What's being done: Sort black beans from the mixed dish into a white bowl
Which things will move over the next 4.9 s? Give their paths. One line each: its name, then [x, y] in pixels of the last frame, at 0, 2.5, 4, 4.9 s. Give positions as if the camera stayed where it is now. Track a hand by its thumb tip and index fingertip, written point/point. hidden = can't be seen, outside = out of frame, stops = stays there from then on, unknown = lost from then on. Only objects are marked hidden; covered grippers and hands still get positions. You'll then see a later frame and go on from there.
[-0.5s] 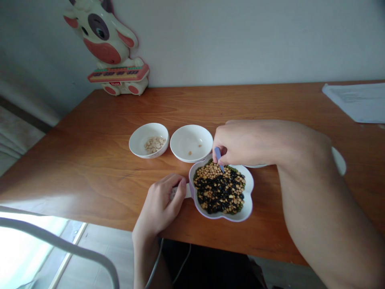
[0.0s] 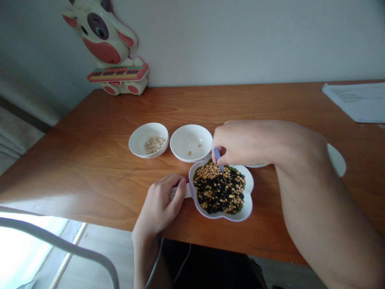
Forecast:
light purple plastic tweezers: [219, 159] [260, 135] [253, 170] [252, 173]
left hand: [186, 179]/[182, 196] [184, 181]/[183, 192] [184, 188]/[181, 192] [185, 188]/[181, 192]
right hand: [225, 160]/[228, 162] [250, 141]/[245, 140] [241, 172]/[241, 163] [244, 174]/[238, 168]

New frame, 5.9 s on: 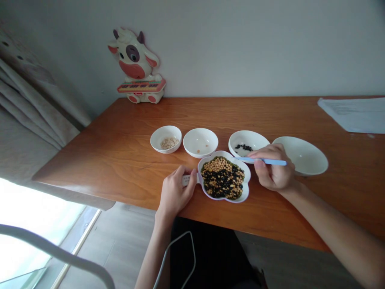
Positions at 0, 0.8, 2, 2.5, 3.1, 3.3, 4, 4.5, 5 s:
light purple plastic tweezers: [260, 161] [244, 167] [243, 167] stops
right hand: [252, 160]/[248, 158] [241, 166]/[236, 165] [241, 167]/[235, 167] [238, 168]/[230, 167] [240, 168]/[229, 164] [239, 168]/[229, 163] [239, 167]/[232, 165] stops

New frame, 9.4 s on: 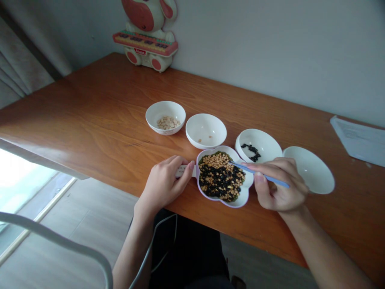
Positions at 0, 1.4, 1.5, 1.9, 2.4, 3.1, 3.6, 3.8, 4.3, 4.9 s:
light purple plastic tweezers: [259, 174] [249, 171] [249, 174] [248, 176] [272, 175] [264, 178] [260, 176] [258, 175] [295, 177] [276, 187]
right hand: [255, 171]/[246, 164] [245, 170]/[238, 165] [246, 172]/[237, 168] [243, 173]/[236, 171] [263, 175]/[256, 170] [259, 176]/[250, 177] [256, 173]/[248, 176] [253, 172]/[246, 171] [286, 175]/[280, 167] [271, 183]/[259, 182]

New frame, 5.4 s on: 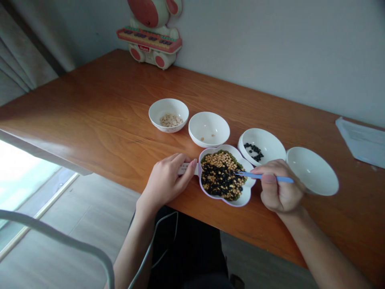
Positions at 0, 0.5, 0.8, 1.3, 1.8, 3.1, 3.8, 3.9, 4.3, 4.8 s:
light purple plastic tweezers: [263, 177] [270, 178] [264, 176] [262, 177] [306, 175] [259, 179] [265, 180] [269, 179] [260, 180] [282, 180]
right hand: [260, 173]/[251, 175] [264, 175]/[254, 174] [262, 173]/[252, 173] [259, 173]/[249, 174] [296, 170]/[282, 167] [258, 176]/[246, 179] [262, 176]/[251, 176] [265, 176]/[253, 175] [256, 178]/[247, 177] [276, 177]/[265, 173]

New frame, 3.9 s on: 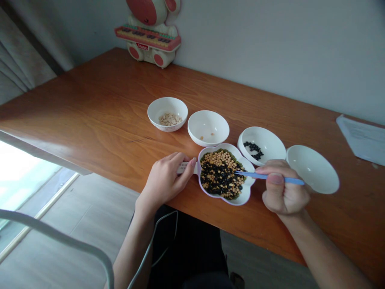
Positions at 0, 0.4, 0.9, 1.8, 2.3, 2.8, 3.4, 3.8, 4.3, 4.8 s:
light purple plastic tweezers: [269, 177] [260, 178] [282, 178] [279, 175] [266, 173] [263, 175] [261, 175] [261, 176] [264, 179] [269, 176]
right hand: [264, 174]/[253, 174] [256, 176]/[247, 176] [275, 175]/[264, 171] [276, 169]/[266, 173] [262, 168]/[256, 174] [258, 172]/[252, 175] [254, 172]/[248, 173] [254, 174]/[249, 175] [258, 179]/[249, 175] [266, 180]/[255, 175]

